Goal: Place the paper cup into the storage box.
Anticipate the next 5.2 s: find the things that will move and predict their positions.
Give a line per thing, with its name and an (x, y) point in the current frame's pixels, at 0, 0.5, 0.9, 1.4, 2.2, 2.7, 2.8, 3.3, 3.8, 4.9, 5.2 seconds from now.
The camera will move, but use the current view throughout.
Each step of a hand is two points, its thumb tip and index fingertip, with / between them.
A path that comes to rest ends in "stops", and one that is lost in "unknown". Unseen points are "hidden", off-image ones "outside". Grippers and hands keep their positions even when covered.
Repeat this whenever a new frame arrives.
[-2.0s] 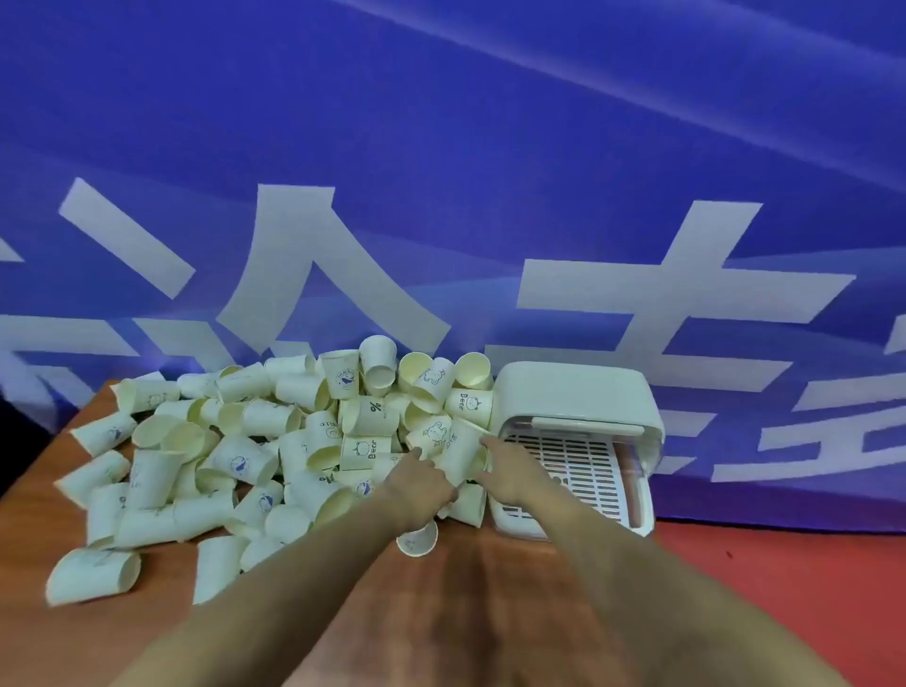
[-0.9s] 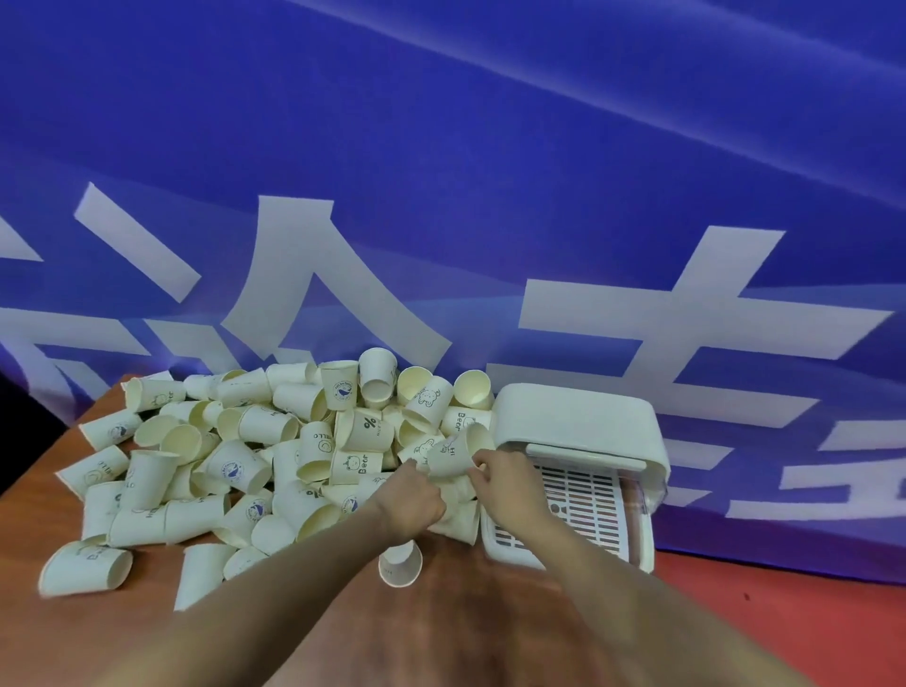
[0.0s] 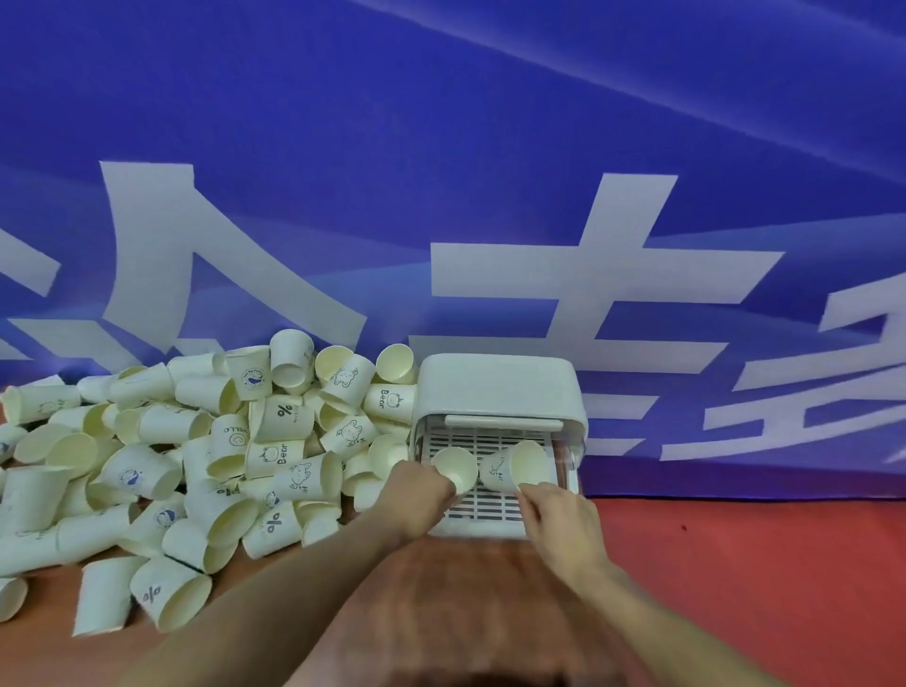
white paper cup: (453, 470) (446, 495) (433, 504) hidden hidden hidden hidden hidden hidden hidden hidden
white paper cup with bear print: (514, 467) (467, 471) (448, 480) (442, 486) (443, 495) (443, 495) (443, 495) (443, 495) (443, 495) hidden hidden
white paper cup with cartoon print: (309, 479) (309, 479) (309, 479) (319, 471) hidden hidden hidden (371, 466) (436, 460) (433, 497) hidden
white paper cup with cartoon print: (348, 381) (348, 381) (348, 381) (348, 381) (347, 374) (333, 398) (334, 404) (394, 438) (493, 451) (452, 470) (439, 482)
left hand: (460, 490)/(435, 494) (445, 509)/(425, 508) (391, 510)/(371, 499) (315, 507)/(298, 499) (307, 461)/(318, 468) (312, 458)/(317, 471) (307, 464)/(311, 475) (356, 488)/(341, 500) (444, 486)/(417, 489) (418, 509)/(402, 492) (389, 522)/(372, 505)
right hand: (523, 497)/(530, 515) (495, 521)/(491, 511) (478, 524)/(473, 522) (439, 510)/(445, 514) (348, 395)/(354, 397) (364, 395)/(360, 401) (368, 398)/(367, 406) (417, 442)/(427, 458) (514, 463)/(528, 494) (475, 474)/(490, 496) (457, 479)/(474, 502)

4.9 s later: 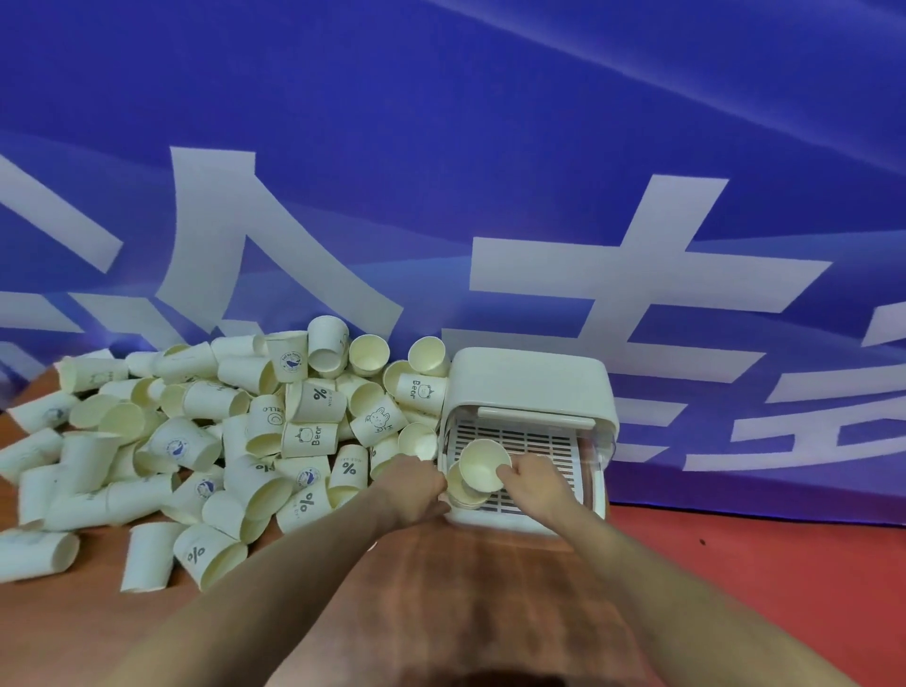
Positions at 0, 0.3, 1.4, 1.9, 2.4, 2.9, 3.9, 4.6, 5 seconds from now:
white paper cup with cartoon print: (483, 465) (468, 476) hidden hidden hidden hidden hidden (480, 491) hidden
white paper cup with blue logo: (183, 445) (183, 445) (183, 445) (183, 445) (183, 445) (185, 440) (280, 416) (474, 454) (474, 478)
white paper cup: (258, 484) (258, 484) (258, 484) (258, 484) (263, 489) (246, 435) (359, 433) (551, 474) (529, 463)
left hand: (448, 499)/(433, 482) (421, 509)/(404, 492) (133, 638)/(116, 626) outside outside (159, 441)/(154, 445) (290, 450)/(289, 462) (482, 473)/(452, 484) (476, 501)/(467, 479)
right hand: (505, 470)/(519, 491) (487, 473)/(502, 496) (259, 473)/(301, 489) (256, 482)/(276, 480) (247, 485)/(254, 489) (225, 412)/(244, 432) (374, 433)/(380, 459) (582, 479)/(586, 508) (557, 467)/(562, 495)

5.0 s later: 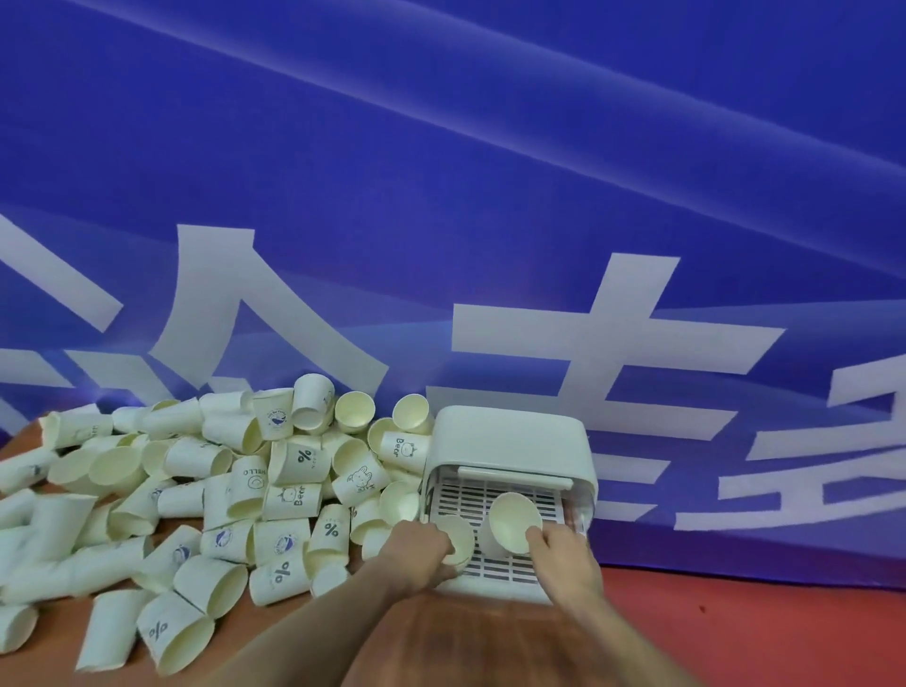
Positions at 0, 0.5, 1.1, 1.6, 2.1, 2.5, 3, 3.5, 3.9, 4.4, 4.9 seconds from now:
white paper cup: (508, 525) (458, 519) (448, 538) hidden hidden hidden hidden hidden (449, 545) (449, 545) hidden
white paper cup: (232, 432) (232, 432) (232, 432) (232, 432) (232, 432) (232, 432) (225, 414) (216, 392) (293, 471) (440, 513) (460, 523)
white paper cup with blue logo: (273, 414) (273, 414) (273, 414) (273, 414) (273, 414) (273, 413) (280, 438) (285, 385) (344, 475) (494, 515) (522, 530)
left hand: (455, 566)/(447, 542) (380, 526)/(371, 507) (307, 523)/(295, 512) (120, 458)/(106, 447) (172, 442)/(155, 441) (203, 412)/(218, 402) (217, 435)/(218, 439) (192, 409)/(201, 410) (276, 475)/(269, 482) (430, 524)/(410, 522) (456, 537)/(435, 537)
right hand: (535, 530)/(540, 560) (479, 517)/(484, 545) (438, 505)/(460, 539) (281, 430)/(310, 447) (246, 406)/(269, 415) (262, 387)/(265, 384) (256, 405)/(267, 405) (261, 379)/(278, 392) (344, 468)/(357, 480) (499, 532)/(516, 544) (532, 546)/(545, 562)

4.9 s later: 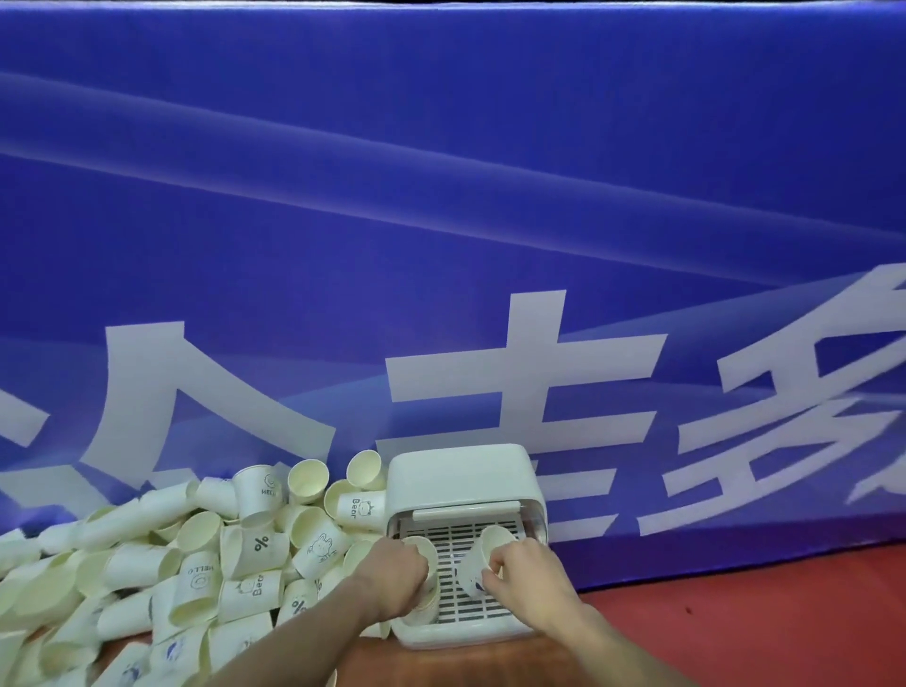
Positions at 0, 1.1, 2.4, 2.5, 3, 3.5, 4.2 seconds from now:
white paper cup with blue logo: (483, 561) (404, 589) hidden hidden hidden hidden hidden
white paper cup with small print: (259, 494) (259, 494) (259, 494) (259, 494) (255, 470) (224, 481) (229, 476)
white paper cup: (307, 480) (307, 480) (304, 480) (308, 482) (310, 471) (308, 467) (302, 462)
left hand: (417, 581)/(398, 586) (274, 608)/(251, 615) (227, 471)/(229, 454) (231, 472)/(235, 454) (238, 468)/(232, 475) (213, 476)/(207, 478) (214, 474)/(210, 476)
right hand: (486, 571)/(502, 584) (402, 585)/(408, 586) (296, 487)/(303, 485) (299, 493)/(304, 497) (318, 474)/(314, 485) (312, 473)/(308, 484) (301, 470)/(301, 479)

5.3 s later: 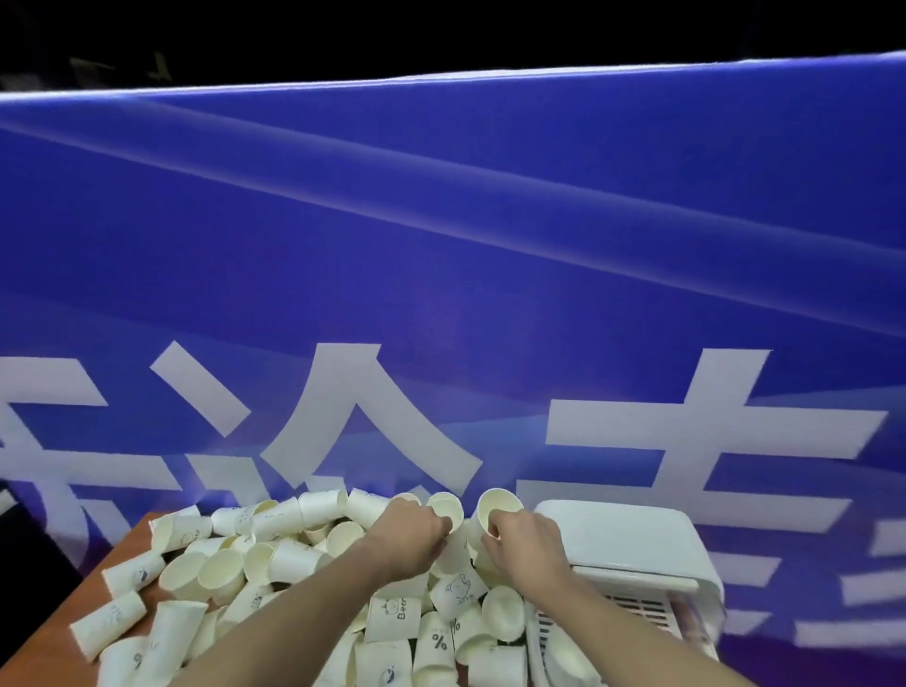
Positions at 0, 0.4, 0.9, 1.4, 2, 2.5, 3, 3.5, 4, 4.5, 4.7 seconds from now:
white paper cup with small print: (447, 528) (532, 575) (599, 628) (589, 649) (572, 664) hidden hidden hidden hidden hidden hidden
white paper cup: (494, 520) (583, 577) (664, 631) (647, 622) (583, 632) (565, 639) hidden hidden hidden hidden hidden
white paper cup: hidden (403, 515) (403, 515) (403, 515) (403, 515) (403, 515) (403, 515) (403, 515) (403, 508) (412, 484) (427, 485)
white paper cup: hidden (441, 512) (441, 512) (441, 512) (441, 512) (441, 512) (441, 512) (441, 512) (441, 507) (457, 486) (472, 483)
left hand: (442, 531)/(431, 532) (524, 581)/(511, 578) (599, 643)/(583, 634) (580, 650)/(555, 632) (515, 636)/(490, 631) (458, 600)/(435, 600) (365, 561)/(340, 568) (380, 531)/(369, 536) (405, 520)/(394, 522) (409, 496)/(401, 504) (423, 497)/(415, 507)
right hand: (488, 533)/(501, 543) (582, 594)/(596, 601) (665, 647)/(679, 658) (651, 640)/(669, 662) (601, 649)/(604, 655) (542, 604)/(556, 603) (438, 539)/(455, 544) (430, 522)/(444, 529) (441, 520)/(448, 525) (465, 502)/(466, 512) (478, 504)/(485, 514)

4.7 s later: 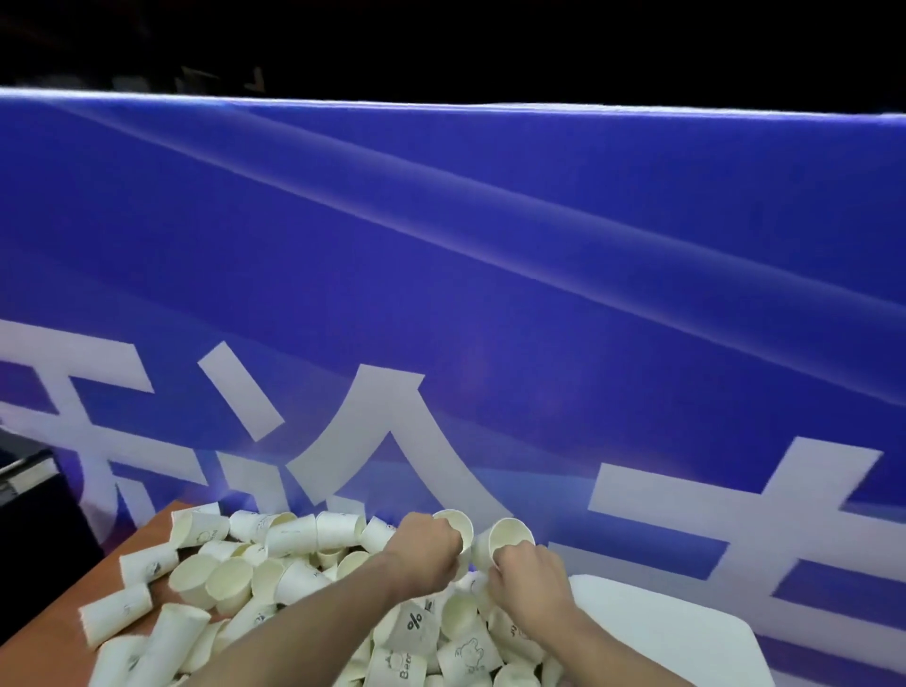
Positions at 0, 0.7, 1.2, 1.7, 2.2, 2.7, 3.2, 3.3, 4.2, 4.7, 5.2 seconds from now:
white paper cup: (453, 537) (579, 657) outside outside hidden hidden hidden hidden hidden hidden hidden
white paper cup: (503, 544) (644, 685) outside outside outside outside outside outside hidden hidden hidden
left hand: (448, 551)/(437, 561) (579, 685)/(557, 683) outside outside outside outside outside outside outside outside (475, 597)/(471, 606)
right hand: (508, 571)/(515, 587) outside outside outside outside outside outside outside (621, 679)/(616, 665) outside outside

